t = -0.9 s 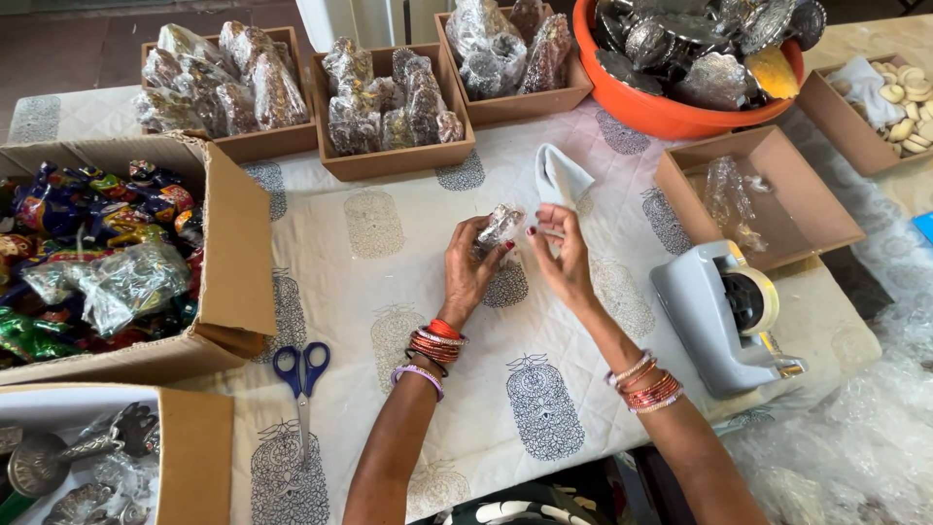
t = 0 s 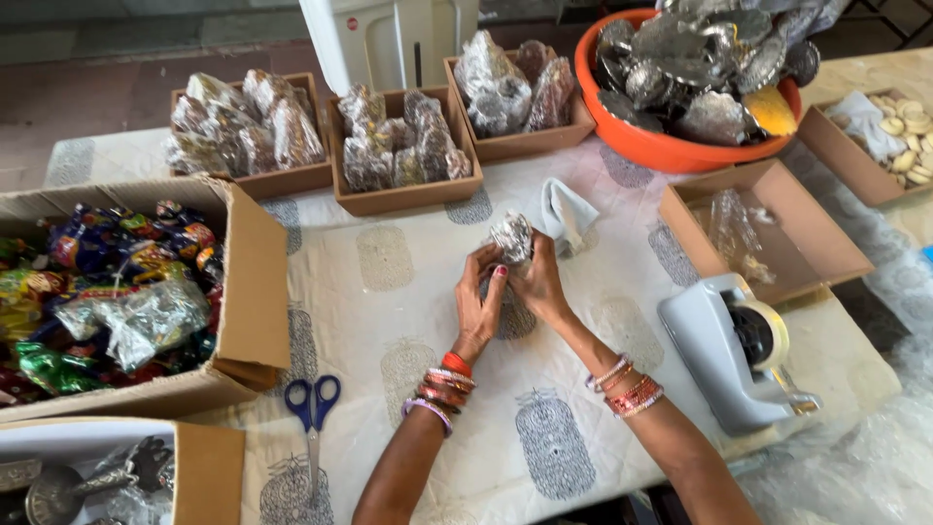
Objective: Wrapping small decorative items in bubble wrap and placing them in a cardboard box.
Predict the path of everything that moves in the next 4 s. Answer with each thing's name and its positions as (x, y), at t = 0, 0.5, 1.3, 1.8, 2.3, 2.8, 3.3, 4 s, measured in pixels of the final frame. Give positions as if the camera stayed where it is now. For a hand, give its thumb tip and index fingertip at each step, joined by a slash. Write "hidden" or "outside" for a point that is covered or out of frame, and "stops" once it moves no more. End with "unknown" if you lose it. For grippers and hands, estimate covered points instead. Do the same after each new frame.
plastic-wrapped silver ornament: (510, 241) (514, 235) (517, 231) (518, 236) (522, 235) (499, 62) (444, 62) (437, 84)
left hand: (500, 268)/(491, 244) (454, 243)/(454, 236) (438, 80)/(430, 86) (421, 96)/(423, 93) (424, 89)/(435, 87) (432, 96)/(444, 93) (430, 96)/(441, 85) (429, 94)/(442, 83)
right hand: (499, 267)/(525, 228) (515, 250)/(528, 217) (526, 248)/(519, 217) (529, 253)/(520, 223) (532, 255)/(524, 223) (506, 79)/(505, 46) (441, 80)/(449, 48) (459, 104)/(436, 84)

